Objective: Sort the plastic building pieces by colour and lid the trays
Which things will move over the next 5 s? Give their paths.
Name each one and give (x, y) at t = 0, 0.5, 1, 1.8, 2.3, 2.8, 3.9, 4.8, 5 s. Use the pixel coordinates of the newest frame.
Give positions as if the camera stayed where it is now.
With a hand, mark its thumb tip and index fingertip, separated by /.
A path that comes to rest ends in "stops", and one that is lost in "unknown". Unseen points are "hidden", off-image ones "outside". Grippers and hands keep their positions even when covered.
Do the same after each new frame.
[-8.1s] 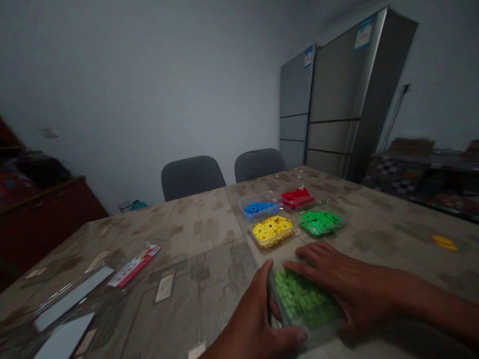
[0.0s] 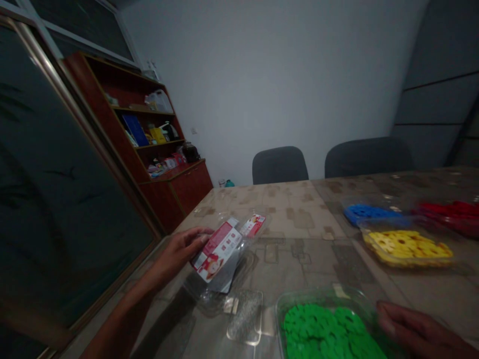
clear tray of dark green pieces: hidden hidden hidden (342, 336) (355, 329) (363, 347) stops
clear lid with red and white label: (218, 253) (192, 233) (224, 255) (217, 259) (233, 272) hidden (341, 337) (327, 282) (360, 339)
left hand: (210, 236)/(214, 236) (189, 229)/(195, 216) (226, 291)/(233, 267) (233, 299)/(245, 283) (226, 283)/(231, 280) unknown

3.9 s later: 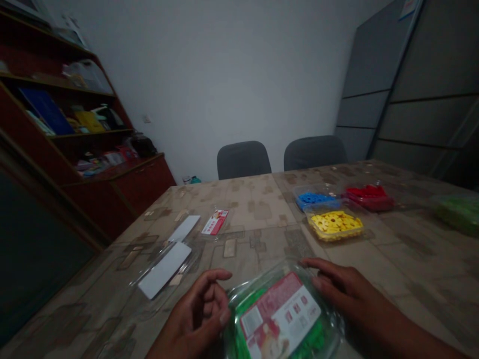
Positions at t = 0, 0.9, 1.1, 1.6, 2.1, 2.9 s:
clear lid with red and white label: (281, 315) (270, 268) (294, 312) (279, 316) (278, 316) (284, 322)
left hand: (232, 303)/(230, 281) (237, 271)/(229, 257) (208, 276)/(209, 268) (231, 303)/(230, 294) (231, 298)/(233, 293) (235, 318)/(237, 309)
right hand: (309, 277)/(293, 264) (311, 270)/(293, 254) (310, 254)/(297, 254) (298, 271)/(290, 263) (295, 269)/(283, 264) (295, 263)/(298, 285)

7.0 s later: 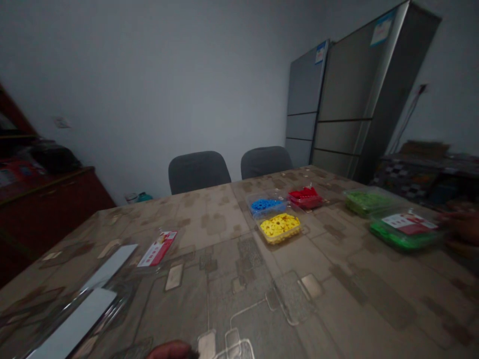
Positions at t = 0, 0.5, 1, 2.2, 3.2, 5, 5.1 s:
clear tray of yellow pieces: (279, 227) (279, 227) (279, 227) (280, 240) (220, 340) outside outside
clear lid with red and white label: (75, 324) (75, 324) (54, 335) (75, 337) (96, 340) (214, 346) (197, 330)

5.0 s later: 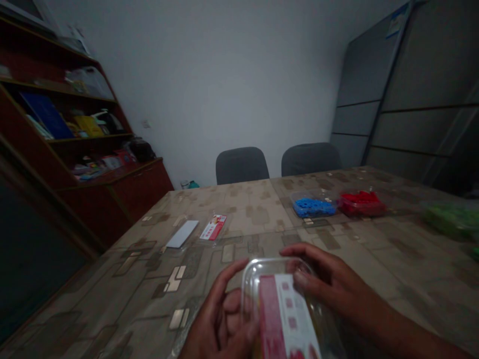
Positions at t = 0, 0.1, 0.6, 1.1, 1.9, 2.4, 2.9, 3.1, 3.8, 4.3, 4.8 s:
clear tray of yellow pieces: (292, 337) (292, 337) (292, 337) (292, 337) (267, 332) (266, 334) (268, 335) (267, 333) (269, 335) (270, 338) (269, 343)
clear lid with red and white label: (284, 314) (267, 297) (254, 257) (292, 304) (278, 317) (276, 321) (275, 322) (274, 322) (275, 325) (277, 328) (277, 334)
right hand: (293, 273)/(283, 257) (297, 270)/(286, 245) (297, 299)/(276, 287) (310, 253)/(300, 263) (294, 269)/(285, 258) (291, 260)/(284, 266) (285, 258)/(282, 269) (283, 256)/(283, 272) (279, 257)/(292, 277) (281, 259)/(294, 280) (278, 267)/(292, 284)

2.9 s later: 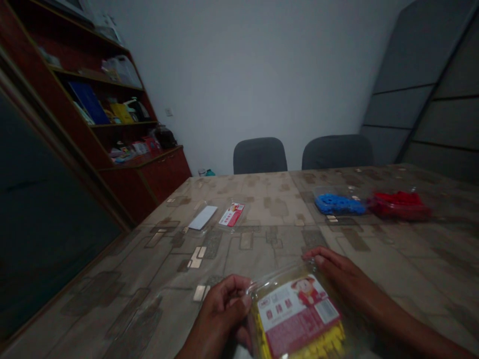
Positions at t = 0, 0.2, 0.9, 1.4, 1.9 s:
clear lid with red and white label: (297, 314) (296, 313) (298, 317) (299, 320) (299, 326)
left hand: (257, 293)/(256, 293) (257, 297)/(256, 296) (257, 300)/(256, 299) (256, 299)/(253, 302) (259, 302)/(248, 309)
right hand: (310, 253)/(305, 263) (308, 250)/(305, 266) (305, 251)/(316, 273) (306, 254)/(317, 276) (301, 260)/(315, 279)

